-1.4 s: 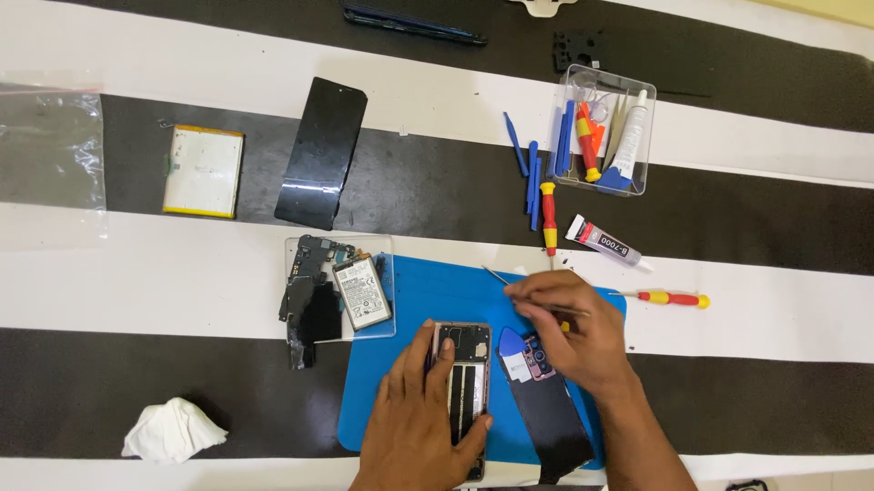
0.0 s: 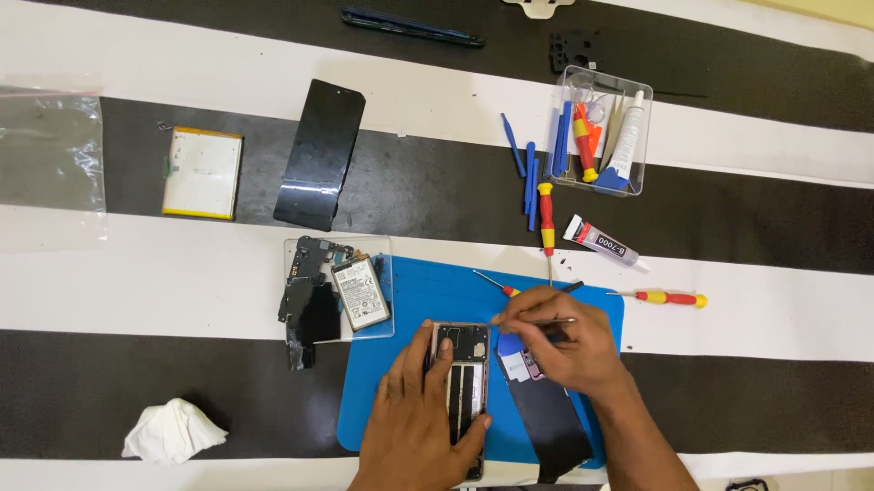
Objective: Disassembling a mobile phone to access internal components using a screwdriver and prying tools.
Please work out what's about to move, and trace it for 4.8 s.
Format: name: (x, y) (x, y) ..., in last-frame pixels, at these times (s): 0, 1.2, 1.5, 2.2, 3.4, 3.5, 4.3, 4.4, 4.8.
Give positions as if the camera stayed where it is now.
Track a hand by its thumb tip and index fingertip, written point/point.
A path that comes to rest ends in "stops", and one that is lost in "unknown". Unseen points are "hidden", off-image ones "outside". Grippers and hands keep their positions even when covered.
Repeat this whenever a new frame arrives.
metal tweezers: (538, 323) (543, 327) (541, 327) (527, 335) (526, 339) (535, 324) (529, 318) (526, 322) (519, 329)
right hand: (509, 332)/(519, 321) (520, 335)/(523, 327) (518, 332)/(522, 326) (503, 342)/(504, 339) (505, 349)/(509, 354) (512, 329)/(514, 329) (503, 324)/(509, 317) (502, 327)/(505, 321) (497, 330)/(500, 326)

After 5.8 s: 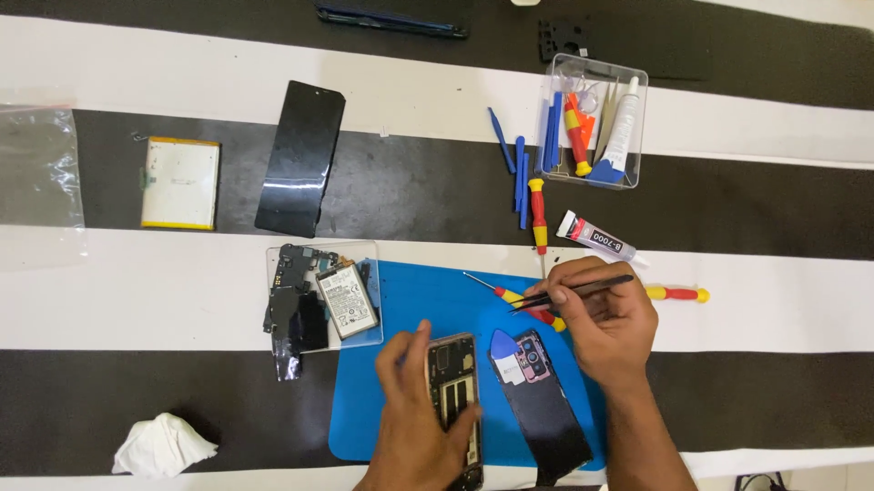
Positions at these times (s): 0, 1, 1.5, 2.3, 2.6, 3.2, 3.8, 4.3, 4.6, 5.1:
opened smartphone: (455, 406) (464, 437) (457, 422) (448, 402) (451, 398) (447, 404) stops
metal tweezers: (571, 292) (555, 292) (564, 288) (550, 298) (549, 302) (505, 244) (491, 231) stops
red and yellow screwdriver: (527, 306) (527, 306) (527, 306) (527, 306) (527, 306) (527, 306) (521, 323) (537, 319) (600, 306) (523, 309)
left hand: (480, 412)/(423, 324) (488, 415)/(468, 353) (493, 465)/(492, 380) (463, 374)/(423, 306) (455, 372)/(431, 313) (444, 372)/(453, 336) (330, 388)/(361, 367) (393, 471)/(388, 433) (386, 434)/(393, 408) (443, 331)/(449, 315)
right hand: (554, 289)/(563, 282) (538, 290)/(542, 282) (554, 284)/(567, 286) (538, 295)/(541, 290) (534, 300)/(539, 296) (509, 249)/(514, 224) (524, 323)/(525, 303) (535, 313)/(540, 297) (591, 299)/(607, 286) (521, 302)/(555, 260)

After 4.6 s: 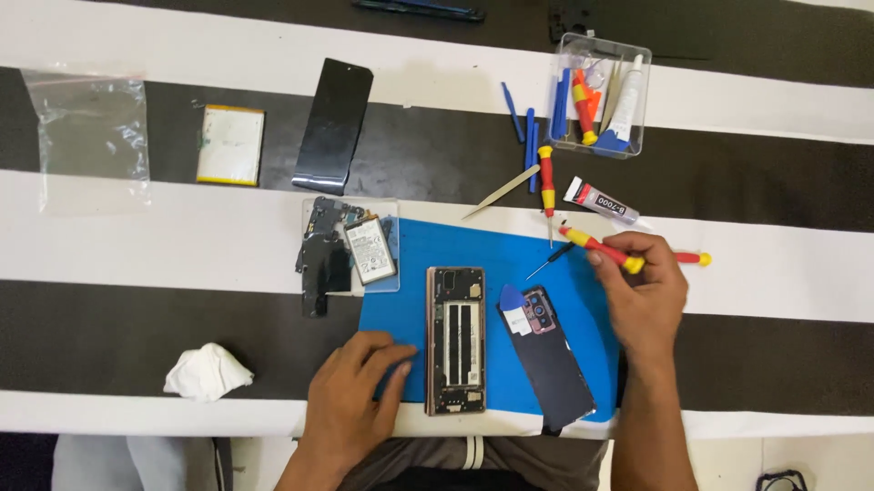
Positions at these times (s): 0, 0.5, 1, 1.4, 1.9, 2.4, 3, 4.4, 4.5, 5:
red and yellow screwdriver: (599, 247) (526, 233) (506, 231) (504, 230) (499, 243) (486, 247) (476, 247) (487, 249) (490, 243) (489, 240)
left hand: (404, 367)/(410, 346) (456, 277)/(462, 264) (456, 275)/(463, 268) (455, 276)/(462, 269) (457, 275)/(463, 269) (455, 275)/(460, 271) (457, 277)/(461, 268) (492, 264)/(491, 245) (498, 273)/(485, 240) (440, 211)/(452, 197)
right hand: (594, 252)/(610, 241) (528, 247)/(558, 205) (515, 247)/(542, 213) (511, 244)/(541, 215) (491, 255)/(523, 243) (492, 265)/(485, 258) (483, 261)/(482, 239) (478, 266)/(489, 232) (489, 254)/(505, 225) (485, 257)/(505, 223)

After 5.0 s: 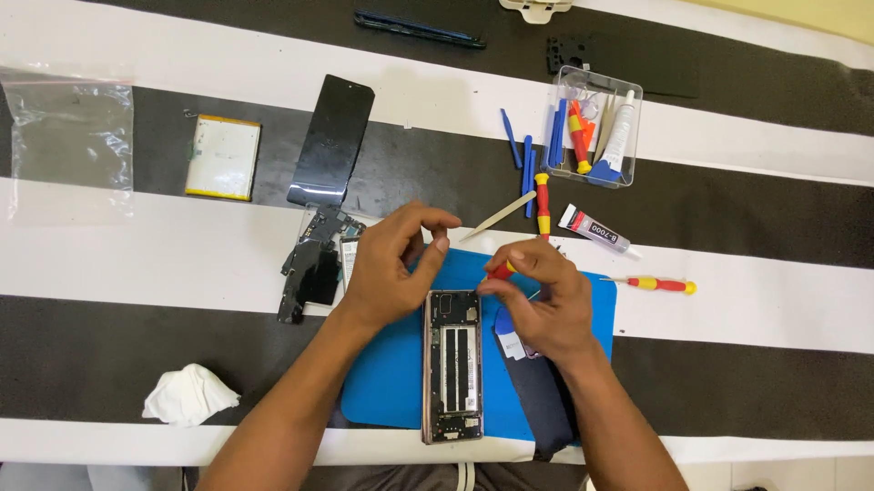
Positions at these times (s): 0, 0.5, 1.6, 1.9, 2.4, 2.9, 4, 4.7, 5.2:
red and yellow screwdriver: (501, 271) (507, 278) (510, 282) (507, 282) (503, 282) (501, 281) (525, 284) (516, 287) (505, 294)
left hand: (444, 236)/(457, 223) (456, 247)/(469, 240) (468, 256)/(480, 252) (458, 242)/(467, 239) (489, 275)/(507, 260) (489, 278)/(503, 281) (469, 267)/(486, 264) (471, 264)/(493, 258) (492, 283)/(516, 259)
right hand: (487, 283)/(509, 251) (488, 282)/(509, 261) (515, 285)/(514, 267) (500, 287)/(524, 271) (497, 284)/(508, 270) (487, 292)/(507, 266) (520, 286)/(551, 258) (508, 287)/(526, 272) (500, 295)/(498, 284)

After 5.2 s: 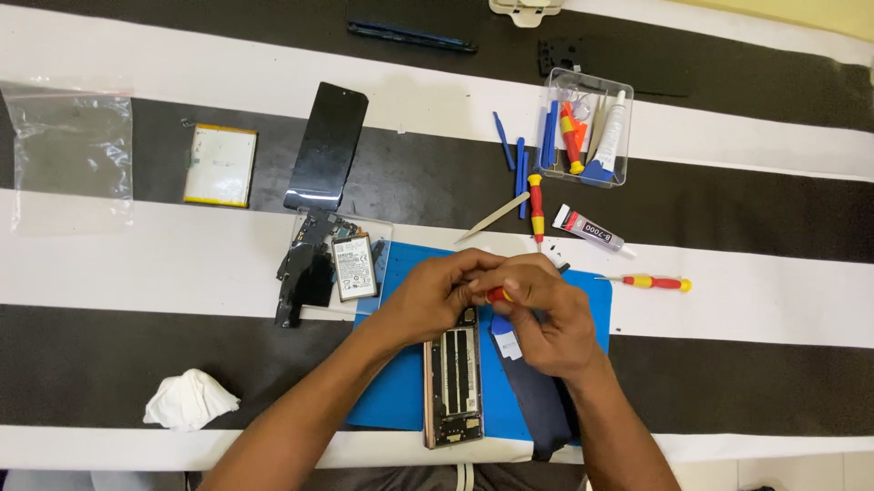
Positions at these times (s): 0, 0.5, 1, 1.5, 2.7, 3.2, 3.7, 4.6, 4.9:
left hand: (484, 284)/(508, 260) (440, 361)/(414, 312) stops
right hand: (490, 295)/(488, 284) (514, 300)/(501, 292) (509, 290)/(511, 272) (480, 317)/(500, 281) (514, 291)/(512, 270) (510, 300)/(513, 288) (497, 310)/(518, 280) stops

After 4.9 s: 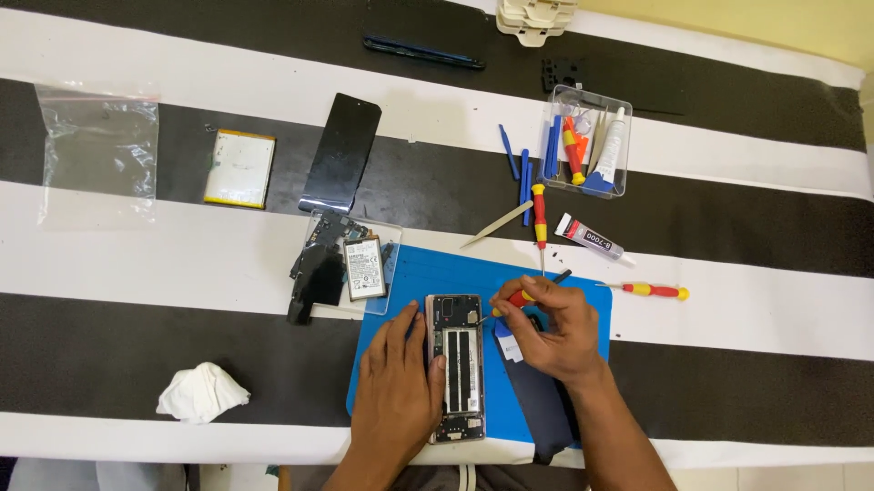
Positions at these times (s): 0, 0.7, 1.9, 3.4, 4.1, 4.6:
red and yellow screwdriver: (512, 303) (513, 303) (515, 307) (522, 301) (515, 311) (496, 319)
left hand: (439, 359)/(423, 316) (438, 358)/(424, 314) (438, 358)/(425, 317) (469, 299)/(503, 296) (487, 304)/(511, 299) (489, 312)/(508, 309)
right hand: (502, 308)/(523, 281) (505, 308)/(528, 283) (508, 307)/(535, 294) (532, 285)/(548, 292) (523, 302)/(531, 308) (499, 312)/(495, 320)

